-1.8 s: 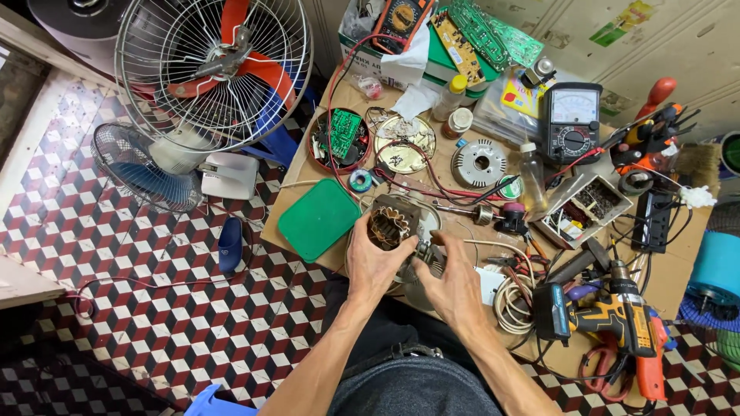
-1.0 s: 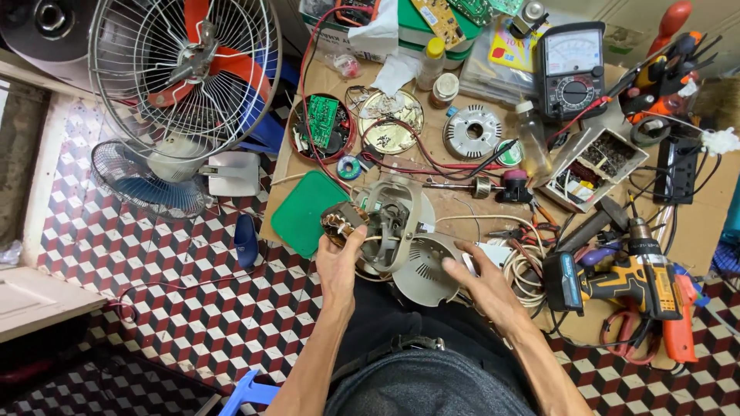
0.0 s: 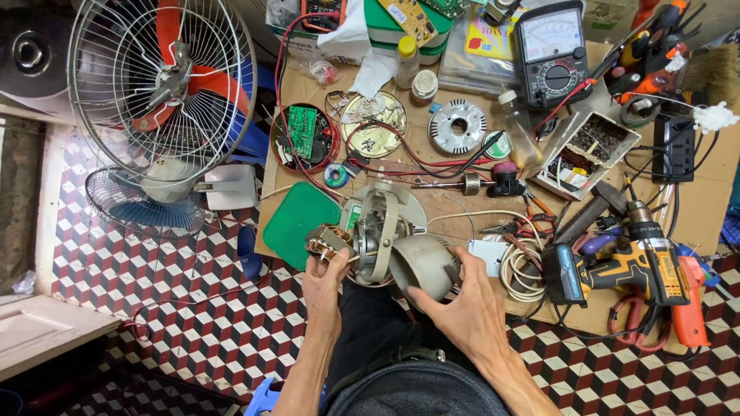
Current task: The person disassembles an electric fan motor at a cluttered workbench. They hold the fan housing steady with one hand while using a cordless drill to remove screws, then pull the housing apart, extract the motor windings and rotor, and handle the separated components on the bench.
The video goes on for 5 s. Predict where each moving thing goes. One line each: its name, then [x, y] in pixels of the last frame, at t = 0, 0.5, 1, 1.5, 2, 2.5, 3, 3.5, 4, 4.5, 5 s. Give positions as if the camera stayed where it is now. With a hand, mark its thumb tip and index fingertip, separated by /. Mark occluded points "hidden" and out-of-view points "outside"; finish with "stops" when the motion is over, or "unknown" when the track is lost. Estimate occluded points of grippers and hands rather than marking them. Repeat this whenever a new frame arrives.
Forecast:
copper-wound motor stator: [328, 244] [329, 244] [323, 247] [328, 241] [327, 239] [341, 230] [359, 221] [356, 221] [354, 223] [335, 232] [323, 243]
beige vented motor cover: [423, 267] [411, 276] [392, 275] stops
small flat metal tool: [459, 270] [455, 270] [465, 242] [430, 221] [452, 226] [434, 235] [417, 219] [414, 218] [412, 220] [387, 224] [416, 202]
left hand: [343, 251]/[335, 240] [345, 253]/[334, 241] [341, 255]/[329, 245] [345, 247]/[333, 241] [347, 245]/[328, 236] [363, 241]/[316, 215] [379, 236]/[333, 200] [378, 236]/[329, 202] [375, 237]/[326, 204] [361, 243]/[308, 218] [348, 251]/[314, 235]
right hand: [414, 295]/[458, 247] [417, 300]/[455, 243] [430, 252]/[451, 225] [402, 225]/[410, 211] [428, 231]/[440, 221] [412, 240]/[422, 231] [397, 220]/[392, 217] [390, 225]/[391, 211] [385, 231]/[388, 210] [373, 229]/[366, 208] [397, 209]/[409, 194]

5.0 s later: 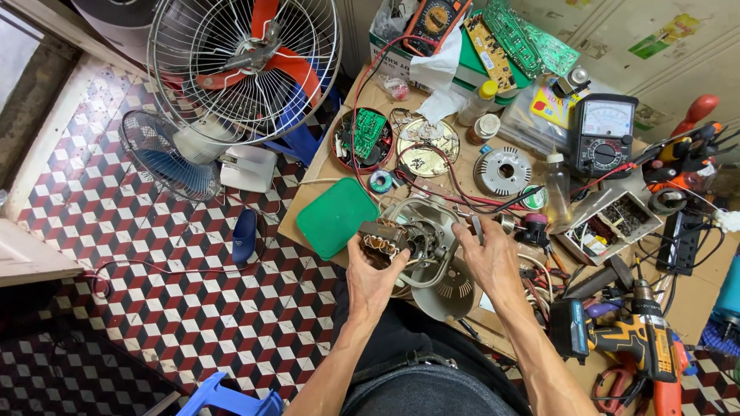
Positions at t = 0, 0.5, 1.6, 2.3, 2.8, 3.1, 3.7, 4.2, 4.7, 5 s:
copper-wound motor stator: [383, 240] [409, 245] [426, 249] [374, 257] [376, 248] [375, 247] [371, 238] stops
small flat metal tool: [478, 228] [451, 239] hidden hidden [479, 326] [461, 323] [449, 310] [446, 304] [449, 303] [483, 280]
left hand: [408, 253]/[373, 230] [424, 265]/[389, 216] [374, 252]/[373, 237] [364, 233]/[377, 230] [371, 232]/[381, 238] [372, 232]/[382, 233] [369, 223]/[380, 223] stops
right hand: [460, 228]/[469, 219] [433, 242]/[437, 226] [410, 279]/[446, 211] [367, 285]/[381, 219] [449, 300]/[467, 295] [441, 308]/[451, 311] [431, 299]/[441, 298] [429, 295]/[435, 294] [433, 293]/[437, 295] [464, 269]/[470, 270]

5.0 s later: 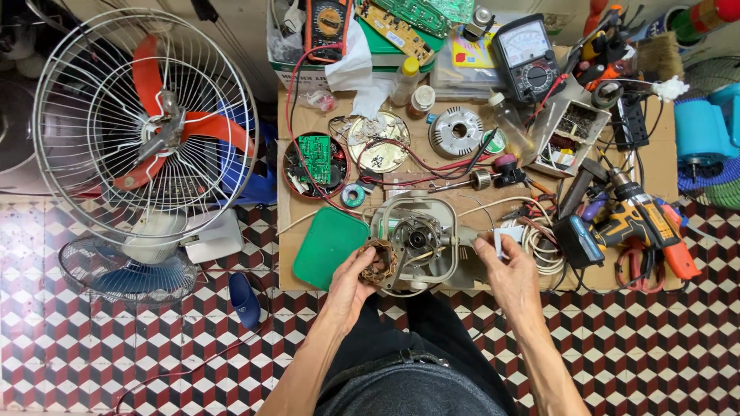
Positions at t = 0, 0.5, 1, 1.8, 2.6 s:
copper-wound motor stator: [379, 262] [372, 267] [374, 262] [356, 247] [325, 242]
beige fan body with motor frame: [417, 239] [409, 240] [418, 239] [409, 232] [374, 238]
beige vented motor cover: [468, 259] [468, 259] [468, 259] [436, 297] [373, 308]
small flat metal tool: [498, 244] [471, 227] hidden hidden hidden
left hand: [369, 250]/[377, 242] [361, 255]/[372, 246] [362, 251]/[369, 238] [343, 236]/[352, 227] [312, 228]/[321, 228]
right hand: [479, 243]/[480, 239] [452, 230]/[457, 225] [452, 198]/[453, 210] [456, 218]/[461, 231] [391, 252]/[393, 255]

